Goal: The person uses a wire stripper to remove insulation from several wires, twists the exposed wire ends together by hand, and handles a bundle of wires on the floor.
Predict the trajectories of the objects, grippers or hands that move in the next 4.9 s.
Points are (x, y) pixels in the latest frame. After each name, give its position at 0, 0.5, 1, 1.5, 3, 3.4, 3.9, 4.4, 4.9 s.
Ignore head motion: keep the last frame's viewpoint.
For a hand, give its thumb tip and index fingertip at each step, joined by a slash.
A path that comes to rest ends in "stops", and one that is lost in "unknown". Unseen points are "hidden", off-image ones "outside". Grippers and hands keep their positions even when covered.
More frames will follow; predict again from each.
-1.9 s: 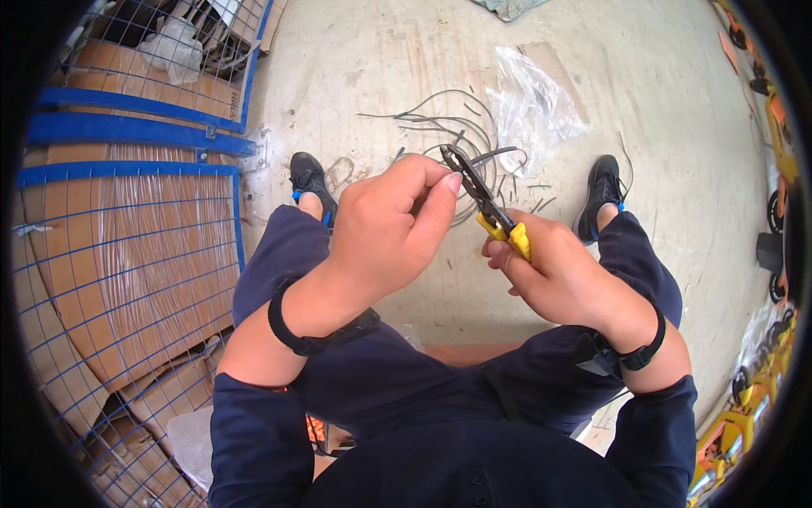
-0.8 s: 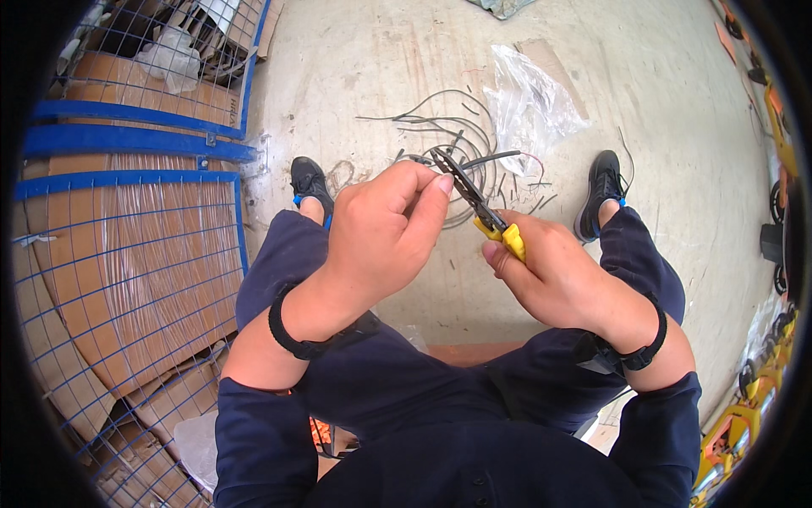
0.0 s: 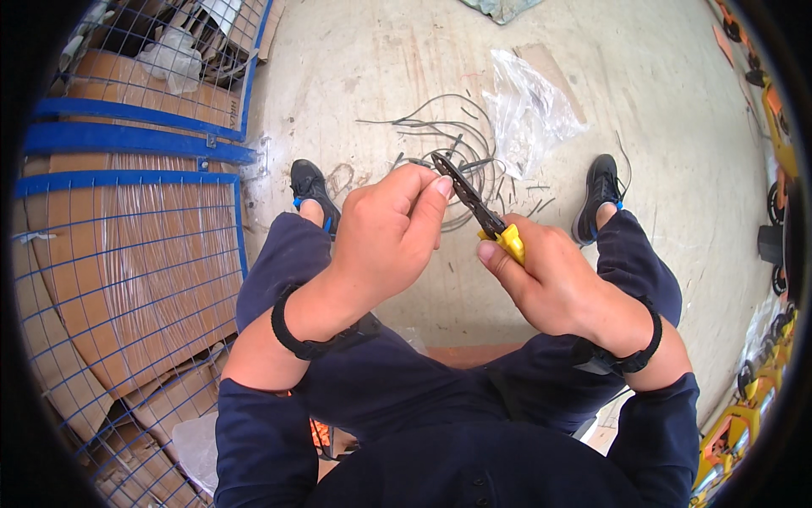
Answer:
yellow-handled wire stripper: (486, 217) (493, 217) (498, 214) (499, 232) hidden hidden (515, 261) stops
black cable with red inner wire: (458, 171) (461, 174) (453, 145) (453, 163) (517, 315) (519, 328) (519, 308) (530, 335) (515, 330)
left hand: (445, 186)/(442, 199) (448, 184)/(449, 203) (431, 159)/(442, 181) (421, 176)/(427, 178) (499, 307)/(497, 329) (501, 320)/(504, 334) (500, 307)/(489, 303) (511, 347)/(499, 341) (482, 343)/(472, 340)
right hand: (483, 248)/(501, 248) (492, 250)/(499, 212) (514, 246)/(501, 217) (503, 245)/(516, 240) (541, 305)/(519, 308) (540, 317)/(523, 320) (530, 316)/(533, 308) (540, 343)/(557, 326) (551, 338)/(562, 321)

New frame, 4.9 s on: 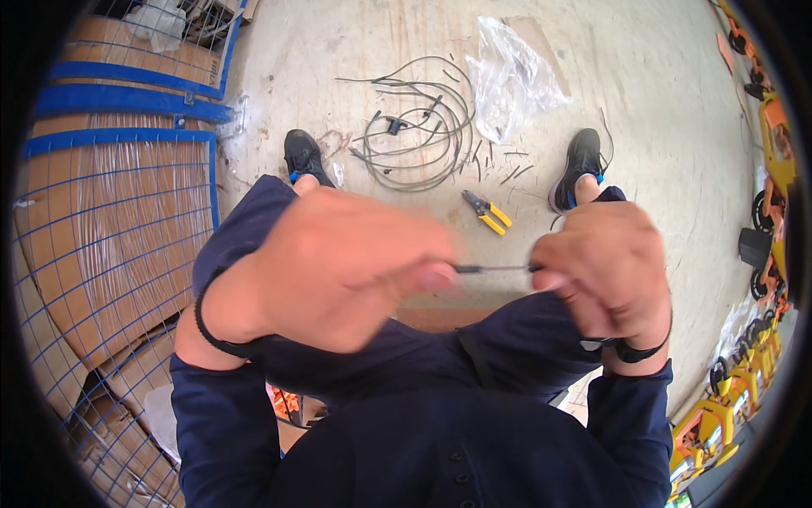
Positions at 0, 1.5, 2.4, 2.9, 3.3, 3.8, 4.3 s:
black cable with red inner wire: (482, 268) (407, 106) (342, 100) (396, 140) (443, 211) (481, 309) (474, 186)
left hand: (445, 280)/(435, 276) (207, 127)/(215, 129) (323, 103)/(336, 111) (353, 136)/(364, 143) (412, 193)/(420, 170) (427, 314)/(431, 317) (304, 169)/(304, 184)
right hand: (523, 282)/(535, 262) (658, 169)/(654, 170) (435, 241)/(413, 225) (463, 161)/(457, 147) (475, 214)/(476, 209) (550, 304)/(553, 300) (714, 252)/(707, 261)

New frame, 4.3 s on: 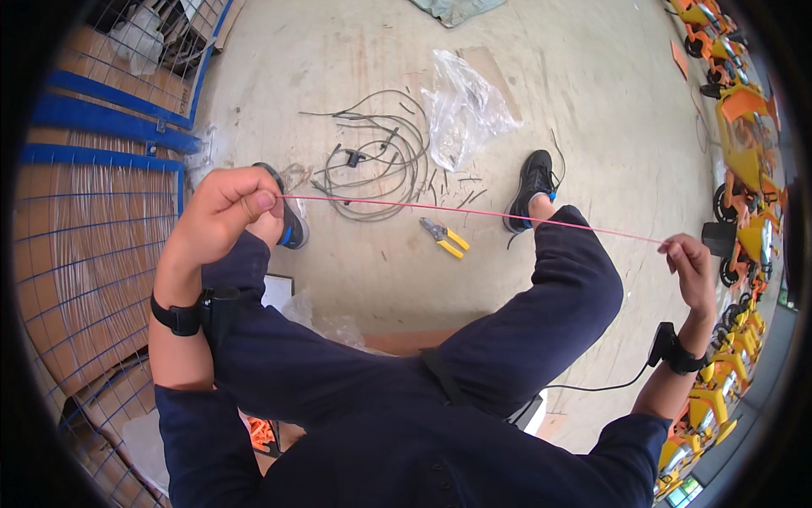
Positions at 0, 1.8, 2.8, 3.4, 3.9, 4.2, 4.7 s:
yellow-handled wire stripper: (443, 236) (455, 284) (581, 259) (594, 117) (597, 101) (491, 148) (437, 198)
black cable with red inner wire: (425, 207) (392, 127) (487, 257) (449, 167) (435, 95) (399, 88) (388, 155)
left hand: (273, 197)/(273, 210) (377, 125)/(374, 145) (454, 249)/(461, 252) (427, 185)/(435, 192) (411, 126)/(421, 133) (377, 124)/(392, 127) (363, 181)/(373, 186)
right hand: (667, 244)/(662, 253) (470, 287)/(473, 280) (533, 374)/(515, 335) (565, 122)/(555, 92) (576, 102)/(562, 82) (485, 176)/(467, 149) (446, 246)/(417, 234)

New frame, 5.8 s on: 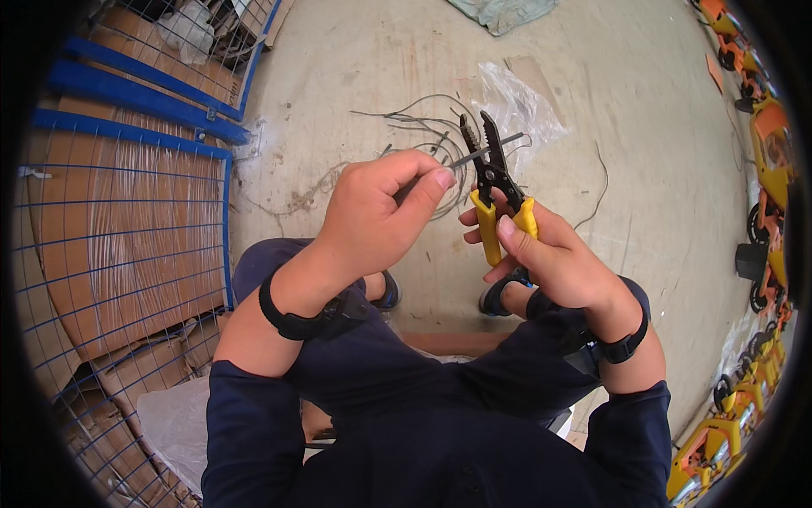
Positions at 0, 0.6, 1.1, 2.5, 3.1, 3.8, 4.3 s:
yellow-handled wire stripper: (497, 188) (495, 192) (494, 199) (520, 172) (504, 192) (495, 197) (496, 200)
black cable with red inner wire: (462, 160) (457, 153) (460, 158) (458, 141) (466, 152) (460, 159) (461, 159)
left hand: (442, 176)/(443, 183) (440, 169)/(439, 178) (438, 172)/(439, 181) (422, 144)/(432, 156) (447, 169)/(453, 178) (444, 174)/(445, 180) unknown
right hand: (500, 216)/(471, 214) (498, 222)/(474, 214) (491, 231)/(480, 198) (512, 207)/(509, 174) (500, 222)/(495, 188) (494, 229)/(487, 187) (494, 230)/(488, 195)

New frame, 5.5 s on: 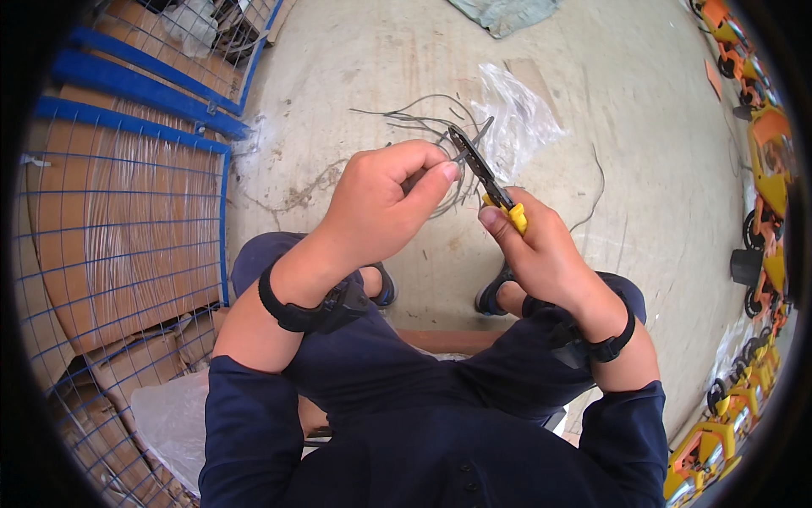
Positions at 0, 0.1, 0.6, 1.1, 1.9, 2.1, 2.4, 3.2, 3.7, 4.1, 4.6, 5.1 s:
yellow-handled wire stripper: (497, 194) (494, 195) (488, 207) (485, 206) (483, 205) (482, 205) (481, 205) (483, 209) (483, 209) (484, 210) (483, 209) (505, 205)
black cable with red inner wire: (462, 156) (463, 155) (467, 162) (471, 158) (473, 160) (471, 153) (472, 156) (468, 160) (468, 160) (468, 161) (466, 159) (479, 153)
left hand: (449, 174)/(447, 178) (450, 172)/(448, 175) (454, 175)/(448, 178) (449, 171)/(445, 178) (446, 166)/(447, 181) (446, 162)/(447, 179) (447, 163)/(447, 182) (446, 169)/(445, 186) (446, 170)/(445, 185) (445, 172)/(444, 186) (446, 168)/(446, 185) (460, 166)/(464, 175)
right hand: (483, 214)/(492, 216) (480, 214)/(486, 212) (485, 232)/(486, 208) (481, 231)/(485, 222) (478, 228)/(493, 244) (476, 227)/(494, 252) (475, 228)/(496, 254) (476, 229)/(492, 243) (477, 231)/(493, 243) (478, 231)/(494, 240) (475, 231)/(492, 236) (512, 230)/(513, 203)

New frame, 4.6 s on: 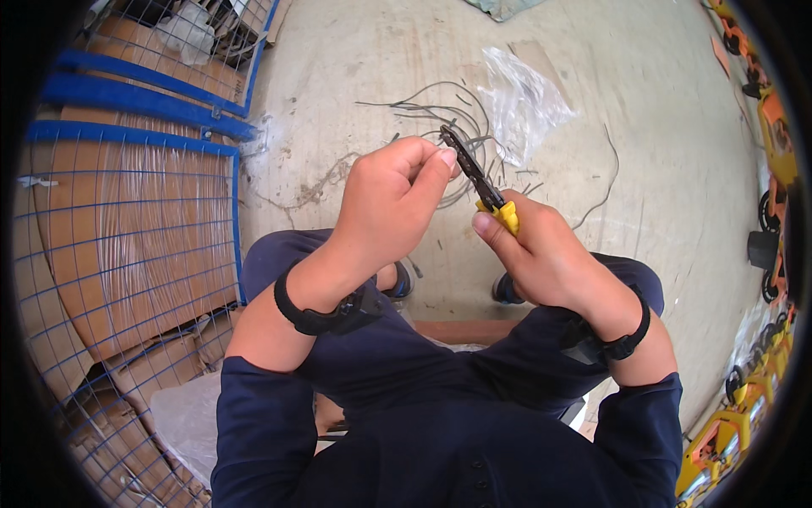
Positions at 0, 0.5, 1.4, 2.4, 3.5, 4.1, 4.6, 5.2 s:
yellow-handled wire stripper: (490, 196) (511, 190) (577, 226) hidden (572, 238) stops
black cable with red inner wire: (467, 145) (480, 138) (488, 155) (507, 255) (503, 293) (495, 303) (486, 182) (491, 159)
left hand: (445, 156)/(448, 173) (459, 153)/(465, 162) (459, 171)/(467, 152) (487, 259)/(496, 250) (474, 301)/(462, 307) (449, 291)/(450, 285) (289, 168)/(293, 174) (258, 120)/(266, 126)
right hand: (480, 220)/(500, 223) (519, 217)/(520, 189) (567, 226)/(585, 235) (520, 265)/(505, 274) (548, 305)/(553, 296) (543, 304)/(533, 299) (699, 251)/(694, 258) (701, 258)/(692, 272)

